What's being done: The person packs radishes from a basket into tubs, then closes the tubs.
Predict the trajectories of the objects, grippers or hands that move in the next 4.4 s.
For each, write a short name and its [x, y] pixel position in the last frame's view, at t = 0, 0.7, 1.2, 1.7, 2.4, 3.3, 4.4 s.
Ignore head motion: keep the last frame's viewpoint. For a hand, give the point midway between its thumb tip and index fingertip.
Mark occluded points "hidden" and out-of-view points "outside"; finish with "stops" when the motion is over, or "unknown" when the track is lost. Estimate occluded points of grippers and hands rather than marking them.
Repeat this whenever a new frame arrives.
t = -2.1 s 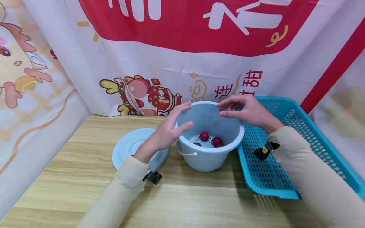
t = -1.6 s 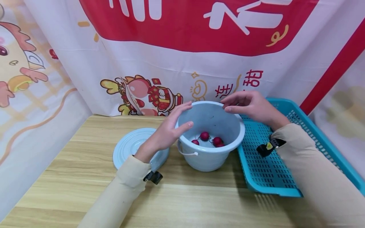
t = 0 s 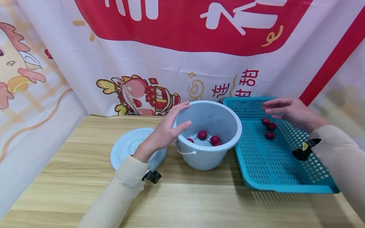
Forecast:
small red radish: [270, 135] [270, 135] [268, 135] [266, 130] [259, 115] [239, 102] [207, 114]
right hand: [259, 106] [263, 124] [262, 133] [260, 129] [254, 114] [235, 100] [203, 114]

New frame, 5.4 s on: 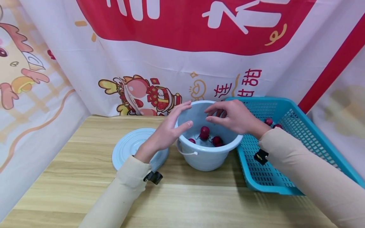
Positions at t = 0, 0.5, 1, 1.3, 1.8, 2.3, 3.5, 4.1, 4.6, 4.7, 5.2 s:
small red radish: [205, 130] [208, 141] stops
small red radish: [278, 127] [278, 127] [278, 127] [278, 127] [278, 127] [278, 127] [265, 126] [264, 121] [257, 109] [255, 105] [239, 94]
right hand: [204, 117] [205, 114] [222, 105] [242, 102] [260, 110] [260, 114] [261, 127] [259, 121] [250, 109] [249, 105] [235, 95]

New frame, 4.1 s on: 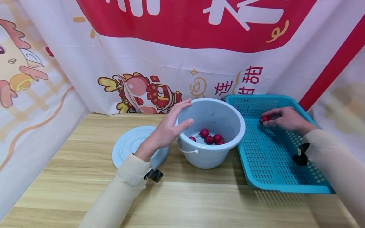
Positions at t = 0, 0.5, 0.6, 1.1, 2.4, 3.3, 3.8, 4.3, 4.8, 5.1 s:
small red radish: [265, 119] [258, 107] [256, 104] [241, 92] [207, 113] [207, 114] [205, 143] hidden hidden hidden
right hand: [259, 119] [251, 107] [250, 104] [236, 93] [202, 116] [202, 117] [202, 116] [210, 108] [237, 98] [252, 98]

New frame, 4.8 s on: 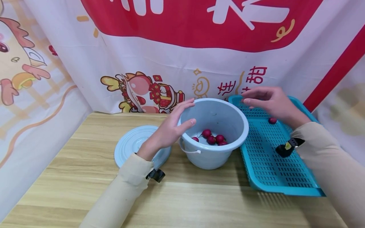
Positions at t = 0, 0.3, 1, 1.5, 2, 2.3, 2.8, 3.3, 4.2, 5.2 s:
small red radish: [273, 120] [273, 120] [273, 120] [273, 120] [269, 120] [268, 121] [270, 125] [268, 122] [262, 107] [233, 97]
right hand: [241, 98] [256, 99] [262, 108] [261, 110] [263, 111] [264, 115] [264, 122] [263, 120] [256, 106] [227, 96]

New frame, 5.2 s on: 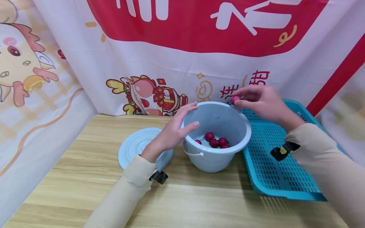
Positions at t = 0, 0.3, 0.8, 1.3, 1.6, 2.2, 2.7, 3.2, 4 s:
small red radish: [236, 100] [218, 110] [214, 116] [213, 114] [211, 124] hidden hidden hidden hidden
left hand: [195, 114] [196, 114] [196, 114] [195, 114] [195, 114] [185, 106] [136, 107] [115, 122] [110, 134]
right hand: [230, 100] [213, 110] [209, 116] [208, 115] [208, 114] [198, 103] [162, 100] [141, 113] [150, 132]

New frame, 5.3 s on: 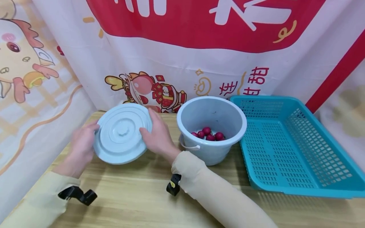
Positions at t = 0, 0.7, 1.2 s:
light blue round lid: [123, 133] [151, 106] hidden
left hand: [97, 122] [125, 98] unknown
right hand: [143, 116] [175, 85] unknown

